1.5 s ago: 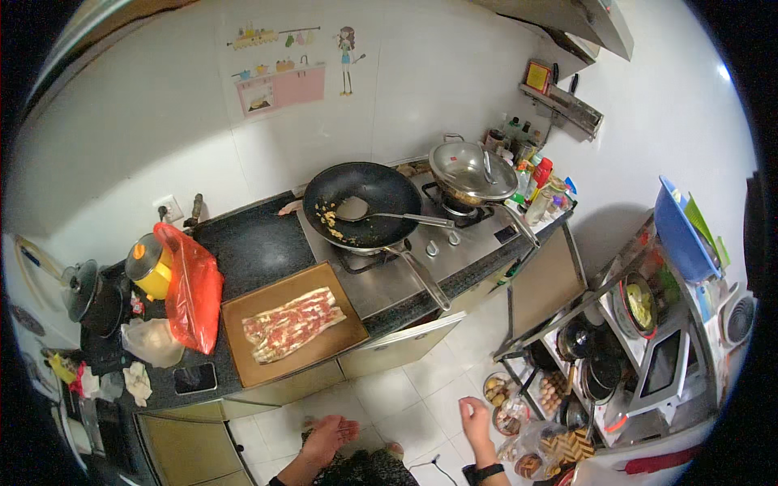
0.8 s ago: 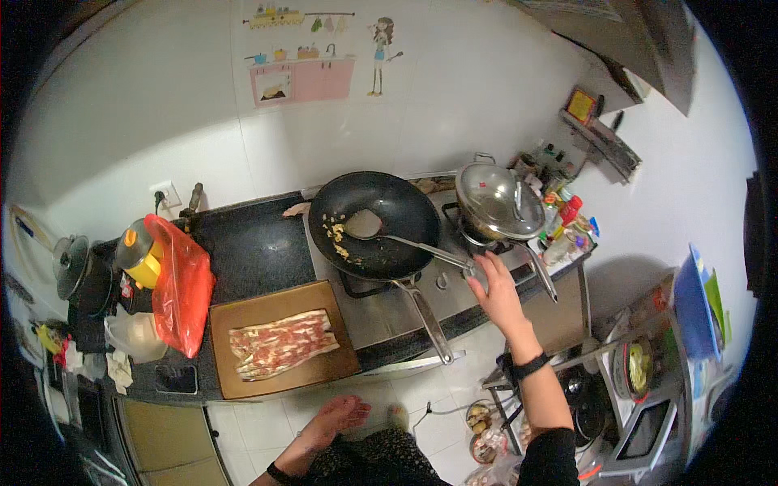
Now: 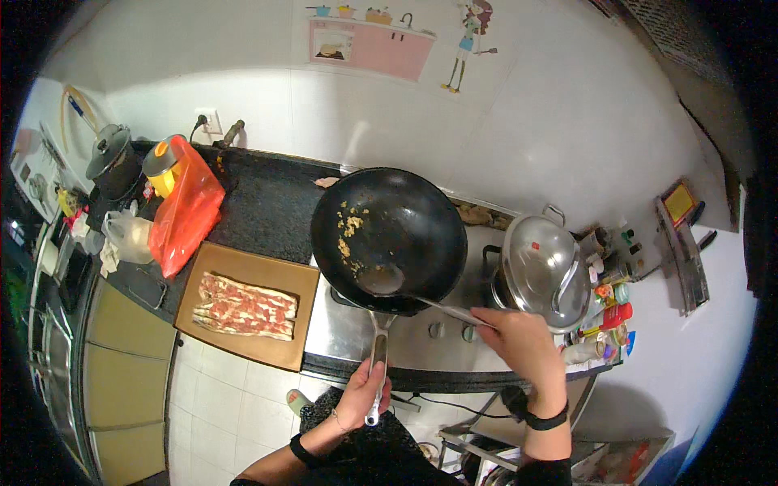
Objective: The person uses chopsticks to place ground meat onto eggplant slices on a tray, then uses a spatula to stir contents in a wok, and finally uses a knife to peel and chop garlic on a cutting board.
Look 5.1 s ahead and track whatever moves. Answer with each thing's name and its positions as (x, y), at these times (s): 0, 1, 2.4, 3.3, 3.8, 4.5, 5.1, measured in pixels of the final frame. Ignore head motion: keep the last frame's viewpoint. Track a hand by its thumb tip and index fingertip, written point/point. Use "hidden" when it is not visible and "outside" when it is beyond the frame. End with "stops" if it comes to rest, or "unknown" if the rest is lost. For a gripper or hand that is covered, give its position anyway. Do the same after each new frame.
metal spatula: (425, 300) (414, 258) (430, 280) (430, 294) stops
glass oil jug with mint lid: (617, 294) (617, 294) (617, 294) (617, 294) (617, 294) (605, 293) (645, 295)
left hand: (381, 364)/(387, 369) (378, 366)/(384, 370) (366, 364)/(374, 368) (347, 396)/(356, 390) (375, 386)/(382, 395) (405, 377)/(414, 367) (409, 391)/(414, 385)
right hand: (483, 330)/(480, 314) (465, 282)/(466, 267) (472, 327)/(476, 312) (454, 339)/(462, 323) (622, 360)/(615, 359) (602, 304)/(604, 302) (648, 314)/(644, 312)

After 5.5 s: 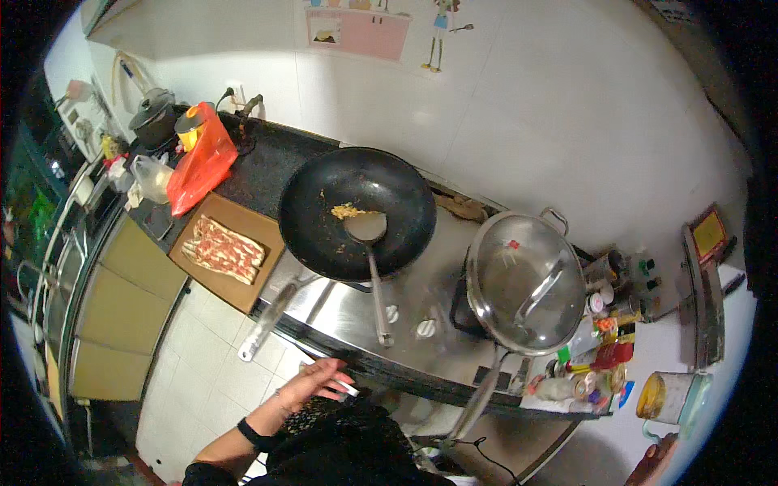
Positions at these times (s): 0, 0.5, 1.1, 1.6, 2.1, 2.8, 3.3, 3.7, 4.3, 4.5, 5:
glass oil jug with mint lid: (671, 399) (486, 301) (400, 189) (397, 185) (504, 166) (652, 362) (661, 373) (661, 351) (629, 334) stops
left hand: (333, 363)/(344, 365) (295, 359)/(305, 362) (252, 340)/(260, 350) (256, 338)/(262, 346) (259, 344)/(266, 352) (366, 399)/(381, 383) (404, 448)/(422, 446) (436, 436)/(444, 430) (427, 404)/(425, 398) (414, 401)/(411, 396) (401, 415)/(385, 396)
right hand: (679, 438)/(675, 431) (638, 307)/(612, 297) (384, 163)/(411, 172) (387, 163)/(411, 171) (590, 177)/(581, 188) (656, 391)/(648, 386) (654, 413)/(647, 405) (659, 369)/(650, 369) (629, 339)/(620, 343) (624, 339)/(615, 343) (634, 352)/(629, 352)

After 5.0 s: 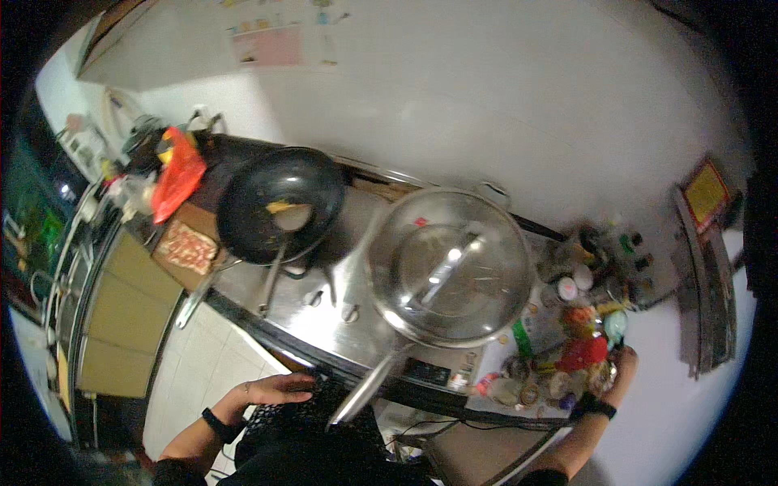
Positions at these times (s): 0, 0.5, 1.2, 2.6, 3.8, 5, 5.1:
silver stove knob: (314, 299) (314, 299) (351, 317) (340, 312) (356, 316) (327, 299) (326, 299)
left hand: (314, 398)/(313, 381) (211, 344)/(227, 328) (223, 315)/(235, 323) (221, 318)/(232, 330) (206, 317)/(219, 327) stops
right hand: (626, 347)/(621, 347) (594, 458)/(591, 446) (362, 328)/(375, 326) (360, 320)/(370, 315) (371, 314)/(388, 322) (353, 303)/(376, 301) (353, 305)/(375, 300)

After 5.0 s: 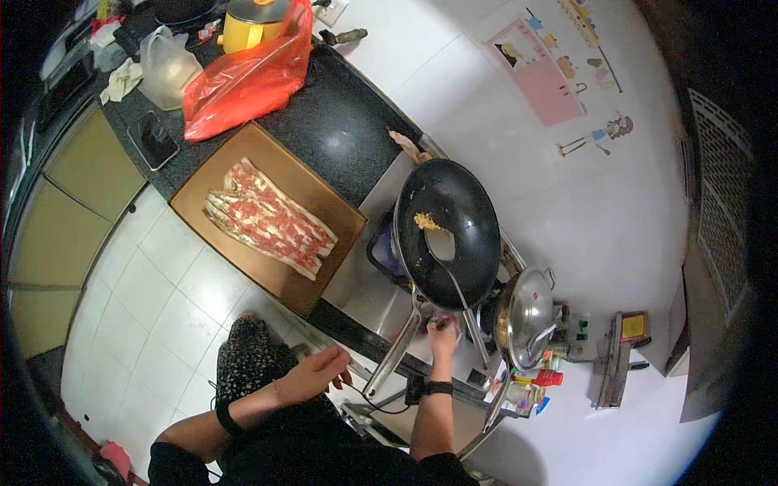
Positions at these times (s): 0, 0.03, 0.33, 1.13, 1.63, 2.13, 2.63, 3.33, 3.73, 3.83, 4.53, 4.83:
metal spatula: (461, 295) (461, 295) (461, 295) (476, 252) (460, 269) (468, 269) (466, 263) (455, 273) (446, 276) (446, 276) (446, 276) hidden
left hand: (346, 358)/(350, 365) (345, 358)/(349, 365) (333, 352)/(337, 360) (330, 348)/(334, 359) (333, 348)/(336, 358) (373, 367)/(374, 363) (375, 368)/(374, 360) (350, 370)/(356, 367) (318, 376)/(324, 375) (306, 381)/(308, 383) (265, 422)/(259, 425) (215, 412)/(218, 406)
right hand: (431, 317)/(445, 317) (431, 319)/(445, 317) (502, 360)/(480, 342) (489, 304)/(497, 285) (485, 334)/(489, 306) (487, 334)/(495, 319) (482, 324)/(491, 307) (469, 338)/(475, 317) (468, 346)/(494, 332) (481, 366)/(499, 361) (357, 429)/(354, 425) (304, 474)/(305, 468)

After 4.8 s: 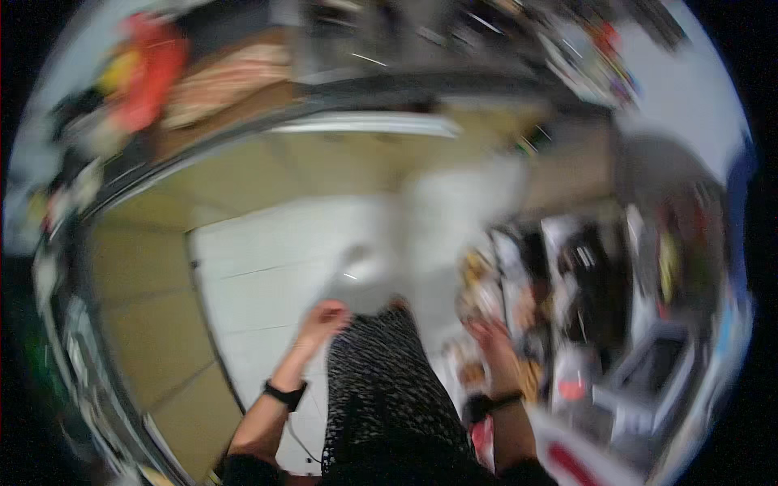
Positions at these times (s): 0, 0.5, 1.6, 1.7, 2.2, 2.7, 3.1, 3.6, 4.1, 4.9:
piece of garlic: hidden hidden (459, 314) (455, 315) (422, 350) (361, 407) (306, 449) outside outside outside
left hand: (345, 318)/(346, 311) (371, 317)/(369, 321) (418, 317)/(417, 321) (426, 318)/(427, 320) (422, 350)/(419, 349) (385, 396)/(376, 394) (372, 406)/(372, 403) (240, 485)/(237, 474) outside outside
right hand: (489, 326)/(486, 320) (437, 355)/(432, 356) (459, 314)/(456, 319) (456, 319)/(454, 325) (422, 359)/(424, 359) (388, 406)/(388, 402) (377, 431)/(365, 414) outside outside (157, 480)/(154, 480)

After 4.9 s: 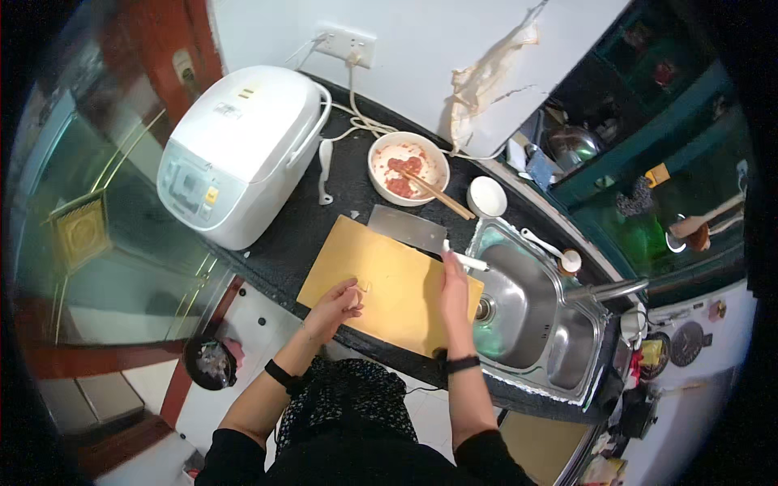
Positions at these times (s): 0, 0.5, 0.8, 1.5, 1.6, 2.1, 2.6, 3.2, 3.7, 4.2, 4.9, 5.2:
piece of garlic: (359, 293) (383, 287) (378, 292) (382, 292) (382, 291) (382, 290) (380, 295) (357, 288) (357, 282) (363, 286) stops
cleaver with white handle: (423, 234) (426, 239) (413, 279) (392, 279) (389, 275) (401, 276) (402, 278) (461, 306) (480, 323) (453, 326) (445, 319) (435, 318)
left hand: (353, 291)/(356, 282) (382, 290)/(382, 283) (381, 294)/(380, 287) (381, 296)/(381, 291) (379, 296)/(379, 290) (381, 295)/(387, 286) (380, 300)/(385, 293) (362, 293)/(365, 280) (373, 293)/(372, 282) (420, 312)/(422, 301) (415, 308)/(415, 308) (409, 307)/(408, 308)
right hand: (436, 277)/(437, 255) (454, 268)/(449, 246) (423, 329)/(424, 318) (400, 319)/(407, 324) (396, 315)/(403, 320) (401, 312)/(407, 315) (405, 311)/(410, 312) (462, 334)/(460, 335) (472, 355)/(479, 347) (448, 366)/(458, 357) (437, 354)/(429, 358) (427, 352)/(420, 353)

